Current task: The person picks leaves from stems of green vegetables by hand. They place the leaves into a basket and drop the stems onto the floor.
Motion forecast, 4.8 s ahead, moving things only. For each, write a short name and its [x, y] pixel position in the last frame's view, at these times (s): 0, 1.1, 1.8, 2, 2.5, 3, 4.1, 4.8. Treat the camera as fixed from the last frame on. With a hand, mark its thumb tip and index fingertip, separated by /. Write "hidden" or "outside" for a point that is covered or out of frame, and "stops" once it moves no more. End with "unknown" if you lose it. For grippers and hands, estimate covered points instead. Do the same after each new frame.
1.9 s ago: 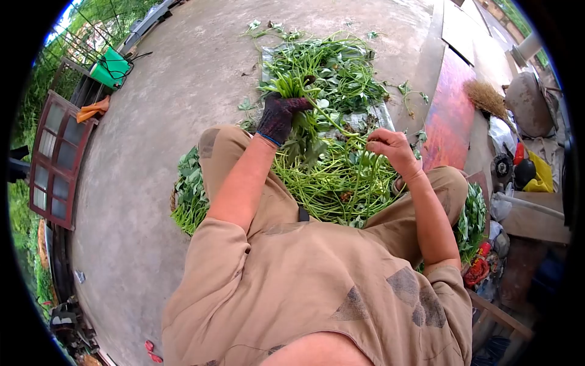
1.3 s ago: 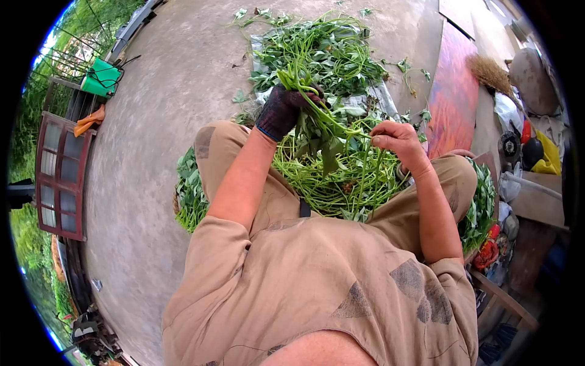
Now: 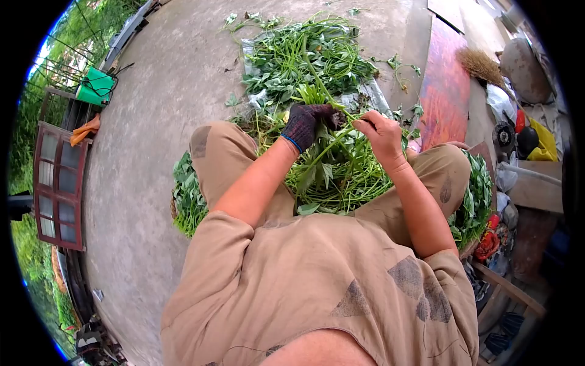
bunch of green leaf stalks: [316, 133] [320, 133] [311, 133] [306, 127] [314, 126] [326, 134] [314, 151] [300, 137]
long green vine stem: [350, 124] [342, 119] [339, 127] [336, 133] [363, 113] [349, 115] [318, 103] [370, 111]
left hand: [328, 109]/[335, 111] [326, 146]/[322, 138] [315, 127]/[310, 133] [315, 120]/[309, 122] [326, 121]/[320, 116] [342, 133]/[344, 127] [335, 132]/[336, 120] [305, 116]/[314, 110]
right hand: [357, 123]/[363, 121] [340, 118]/[342, 120] [340, 131]/[346, 128] [337, 136]/[349, 135] [364, 117]/[375, 120] [348, 117]/[352, 118] [310, 104]/[316, 102] [370, 120]/[370, 119]

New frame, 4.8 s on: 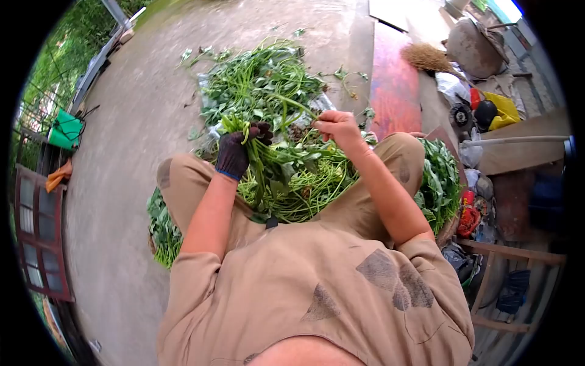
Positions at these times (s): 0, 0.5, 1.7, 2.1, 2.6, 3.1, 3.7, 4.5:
bunch of green leaf stalks: [254, 151] [263, 148] [271, 156] [272, 158] [256, 157] [279, 162] [277, 165] [274, 162]
long green vine stem: [313, 117] [294, 135] [288, 139] [292, 137] [319, 120] [302, 131] [299, 140] [308, 158]
left hand: [255, 131]/[263, 125] [264, 131]/[267, 124] [270, 135]/[275, 132] [280, 140]/[282, 141] [266, 141]/[267, 143] [290, 145]/[292, 140] [290, 153]/[290, 150] [283, 146]/[284, 139]
right hand: [314, 124]/[314, 124] [295, 139]/[298, 140] [289, 142]/[290, 148] [293, 138]/[294, 145] [318, 122]/[318, 128] [301, 133]/[299, 130] [298, 142]/[296, 136] [304, 164]/[310, 160]

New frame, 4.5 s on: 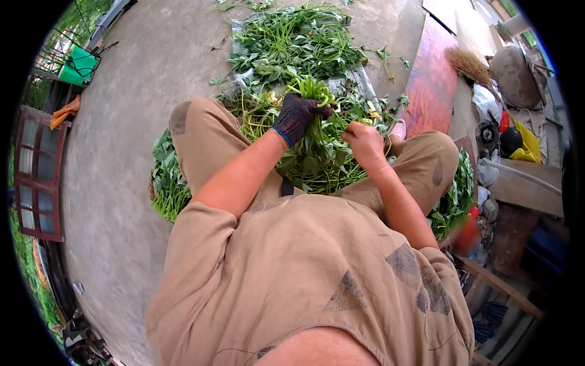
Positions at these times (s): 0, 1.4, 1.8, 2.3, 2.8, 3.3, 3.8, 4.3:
bunch of green leaf stalks: [313, 126] [319, 135] [326, 136] [302, 128] [285, 123] [315, 145] [274, 120] [297, 129]
long green vine stem: [346, 131] [348, 97] [347, 94] [336, 127] [359, 109] [344, 115] [355, 114] hidden
left hand: [328, 112]/[329, 104] [330, 121]/[336, 118] [336, 123]/[340, 124] [313, 107]/[313, 110] [292, 97]/[296, 99] [331, 141]/[335, 131] [283, 103]/[285, 102] [312, 125]/[312, 108]
right hand: [342, 136]/[348, 133] [346, 92]/[341, 95] [349, 92]/[349, 98] [334, 134]/[336, 139] [358, 115]/[358, 119] [339, 119]/[339, 120] [355, 127]/[356, 117] [341, 131]/[349, 98]

